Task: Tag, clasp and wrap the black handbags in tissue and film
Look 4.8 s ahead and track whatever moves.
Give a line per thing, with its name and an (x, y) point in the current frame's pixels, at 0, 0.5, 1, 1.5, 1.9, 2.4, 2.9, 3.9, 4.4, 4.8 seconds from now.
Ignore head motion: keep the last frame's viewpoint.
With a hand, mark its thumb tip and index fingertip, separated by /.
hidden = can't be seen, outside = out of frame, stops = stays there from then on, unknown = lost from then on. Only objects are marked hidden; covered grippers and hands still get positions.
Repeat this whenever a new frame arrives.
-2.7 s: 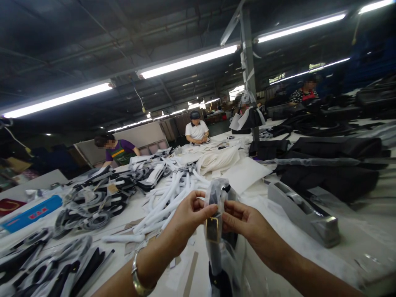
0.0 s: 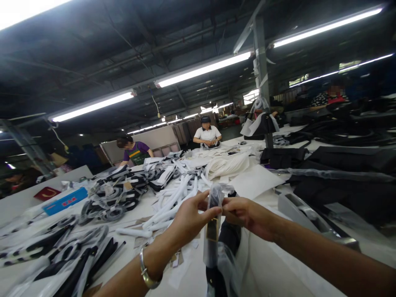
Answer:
black handbag with film-wrapped buckle handle: (224, 252) (221, 249) (220, 253) (218, 253) (222, 253) (231, 248) (240, 242) (226, 241) (231, 241) (230, 241)
brown and white paper strip: hidden (202, 198) (205, 201) (218, 207) (215, 208) (211, 209) (213, 210) (215, 214) stops
piece of clear tape: hidden hidden hidden hidden hidden hidden hidden hidden (347, 237) (369, 270)
left hand: (221, 210)/(217, 194) (221, 213)/(207, 188) (217, 203)/(214, 198) (217, 204)/(215, 204) (217, 208)/(218, 204) (210, 213)/(210, 199) (211, 224)/(208, 200) (219, 214)/(215, 212) stops
right hand: (220, 207)/(217, 209) (214, 199)/(209, 201) (214, 200)/(213, 206) (228, 209)/(220, 202) (219, 205)/(215, 198) (214, 207)/(217, 207) (218, 211)/(216, 208) unknown

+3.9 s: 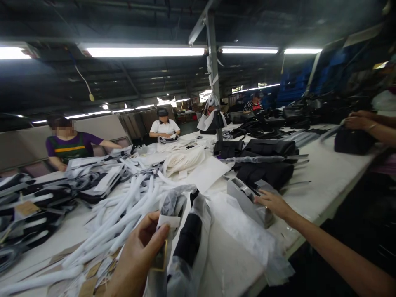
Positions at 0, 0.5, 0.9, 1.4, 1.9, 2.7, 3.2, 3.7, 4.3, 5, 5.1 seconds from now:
black handbag with film-wrapped buckle handle: (183, 247) (187, 246) (187, 246) (183, 257) (184, 262) (186, 263) (180, 258) stops
coiled strap in plastic film: (173, 205) (173, 205) (173, 206) (181, 203) (186, 206) (183, 206) (169, 215) hidden hidden hidden hidden
brown and white paper strip: (169, 221) (168, 222) (169, 223) (181, 219) (183, 225) (182, 223) hidden hidden (169, 199) stops
piece of clear tape: hidden (268, 204) (278, 222) (188, 235) (184, 229) (179, 226) hidden hidden hidden hidden hidden
paper hang tag with string: hidden hidden hidden hidden hidden hidden hidden hidden (108, 276) (98, 252) (125, 259)
left hand: (173, 220)/(169, 217) (174, 221)/(171, 218) (173, 221)/(169, 216) (180, 224)/(176, 220) (181, 233)/(181, 225) (182, 231)/(177, 221) (195, 287)/(141, 266) (154, 276)/(157, 259) (113, 257)/(112, 254) (82, 204)/(89, 209) (89, 201)/(97, 206)

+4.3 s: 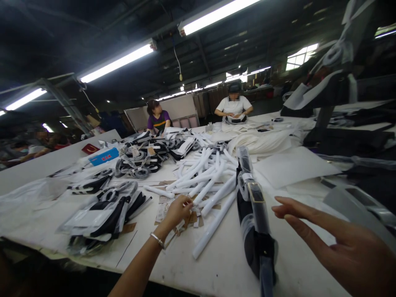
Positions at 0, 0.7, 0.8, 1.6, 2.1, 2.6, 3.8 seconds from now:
paper hang tag with string: (191, 210) (209, 194) (231, 210) (353, 264) (308, 254) (291, 236) (263, 223)
left hand: (194, 200)/(192, 198) (205, 154)/(203, 160) (215, 153)/(212, 160) (251, 196)/(245, 198) (261, 211)/(255, 205) (250, 227)/(244, 206) (265, 230)/(254, 203)
right hand: (285, 218)/(279, 200) (214, 190)/(209, 173) (218, 187)/(213, 180) (293, 203)/(289, 209) (267, 202)/(258, 207) (300, 229)/(273, 219) (271, 229)/(263, 233)

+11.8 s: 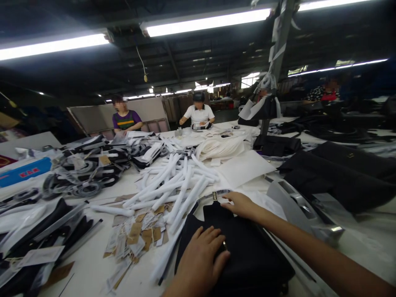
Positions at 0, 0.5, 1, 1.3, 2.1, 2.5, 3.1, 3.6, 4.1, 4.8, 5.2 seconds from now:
black handbag with gold clasp: (235, 252) (228, 254) (237, 287) outside outside outside outside outside (244, 293) (245, 295) outside
left hand: (225, 252)/(228, 235) (206, 228)/(210, 220) (233, 281)/(223, 247) (225, 276)/(227, 263) outside/(220, 286) (214, 294)/(218, 293) (214, 296)/(219, 296) (205, 287)/(209, 285) (220, 275)/(226, 264) (221, 288)/(229, 272) (220, 287)/(227, 274)
right hand: (221, 203)/(220, 200) (221, 219)/(213, 216) (234, 243)/(219, 234) (233, 250)/(220, 241) (234, 268)/(216, 255) (228, 264)/(212, 255) (223, 261)/(212, 258) (227, 246)/(216, 248) (231, 240)/(216, 241) (230, 241)/(217, 243) (231, 242)/(218, 244)

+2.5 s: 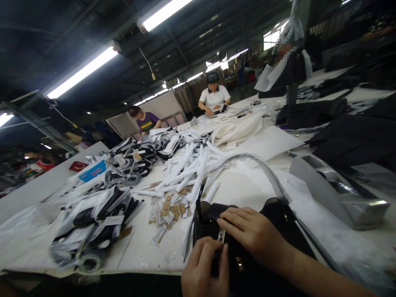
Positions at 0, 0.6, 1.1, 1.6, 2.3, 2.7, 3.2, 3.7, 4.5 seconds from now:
black handbag with gold clasp: (247, 257) (249, 258) (247, 252) (243, 248) (244, 249) (244, 251) (244, 252) (244, 257) (244, 263)
left hand: (221, 248)/(223, 248) (220, 249)/(225, 251) (212, 242)/(216, 242) (222, 234)/(227, 227) (222, 243)/(228, 232) (221, 242)/(227, 234) (223, 236)/(229, 234) (224, 231)/(230, 232) (232, 251)/(230, 238)
right hand: (229, 227)/(218, 221) (227, 226)/(218, 224) (232, 215)/(222, 217) (236, 211)/(222, 212) (235, 212)/(222, 213) (235, 213)/(223, 214) (235, 216)/(223, 218) (234, 227)/(222, 224) (240, 230)/(228, 224)

